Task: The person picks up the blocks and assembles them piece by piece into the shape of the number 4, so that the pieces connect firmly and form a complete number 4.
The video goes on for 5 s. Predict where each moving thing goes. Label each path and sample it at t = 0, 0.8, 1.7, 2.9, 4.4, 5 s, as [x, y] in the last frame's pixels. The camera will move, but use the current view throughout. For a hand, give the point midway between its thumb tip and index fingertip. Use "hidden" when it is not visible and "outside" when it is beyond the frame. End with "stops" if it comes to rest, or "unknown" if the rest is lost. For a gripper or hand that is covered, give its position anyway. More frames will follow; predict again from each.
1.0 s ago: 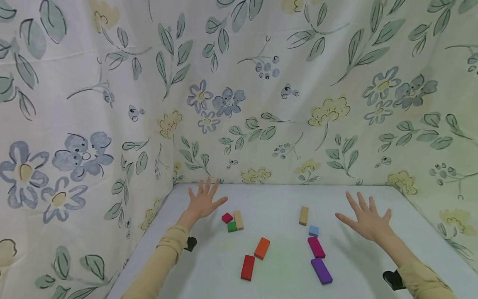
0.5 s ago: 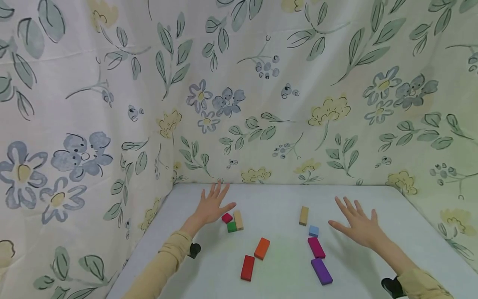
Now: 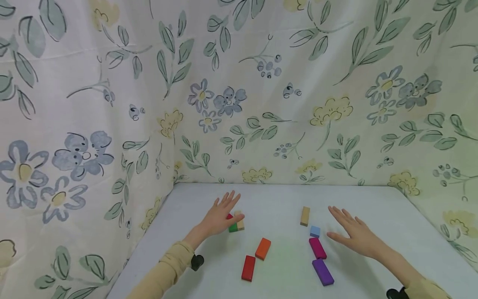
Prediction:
red rectangular block: [248, 268] [248, 268] [248, 268] [248, 268] [276, 271] [283, 272]
right hand: [329, 221] [323, 248] [326, 268] [323, 272] stops

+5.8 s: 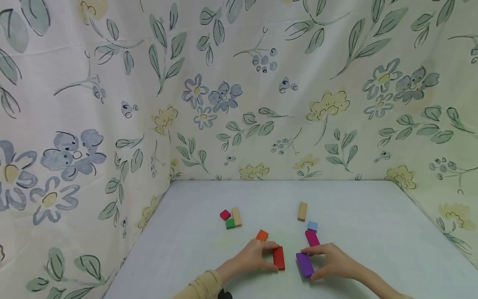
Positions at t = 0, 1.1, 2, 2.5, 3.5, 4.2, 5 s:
purple rectangular block: [305, 265] [292, 273] [285, 278] [284, 278] [280, 278] stops
right hand: [305, 266] [292, 273] [285, 281] [288, 281] [283, 282] [286, 271] [301, 241]

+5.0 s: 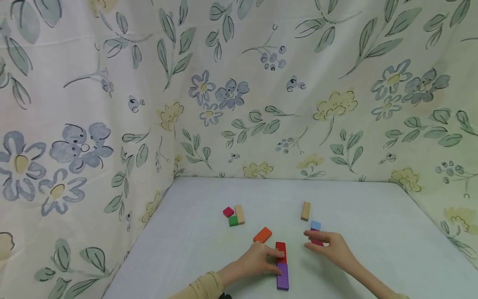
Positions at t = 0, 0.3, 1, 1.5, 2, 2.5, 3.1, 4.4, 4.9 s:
right hand: [305, 241] [314, 233] [325, 225] [325, 226] [322, 229] [322, 229] [321, 229] [322, 223] [315, 223]

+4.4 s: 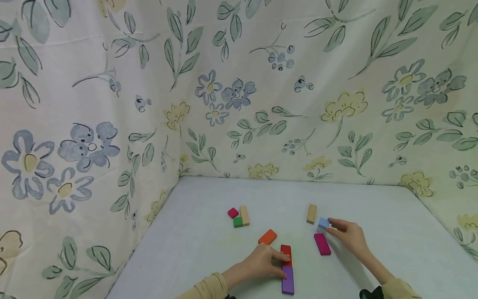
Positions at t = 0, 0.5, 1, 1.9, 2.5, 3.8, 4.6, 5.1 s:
light blue cube: [323, 224] [316, 225] [311, 225] [303, 227] [295, 231] [286, 237] stops
right hand: [329, 227] [322, 227] [316, 227] [307, 229] [299, 233] [289, 238] [288, 241] [288, 242]

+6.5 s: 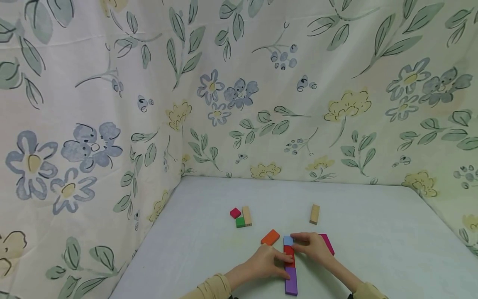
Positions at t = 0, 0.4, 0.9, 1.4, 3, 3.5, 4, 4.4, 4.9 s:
right hand: [291, 245] [292, 241] [294, 238] [301, 239] [329, 240] [329, 247] stops

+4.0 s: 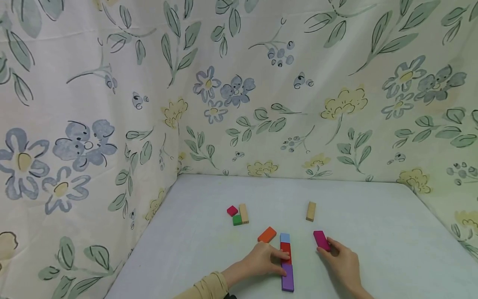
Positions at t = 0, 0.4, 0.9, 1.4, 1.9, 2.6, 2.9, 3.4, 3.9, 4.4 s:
magenta rectangular block: [322, 241] [321, 240] [322, 240] [322, 240] [323, 237] [329, 229] [330, 226] [326, 227] [320, 231] [315, 232]
right hand: [325, 246] [324, 246] [326, 245] [326, 245] [328, 242] [335, 233] [336, 230] [331, 230] [325, 232] [320, 233]

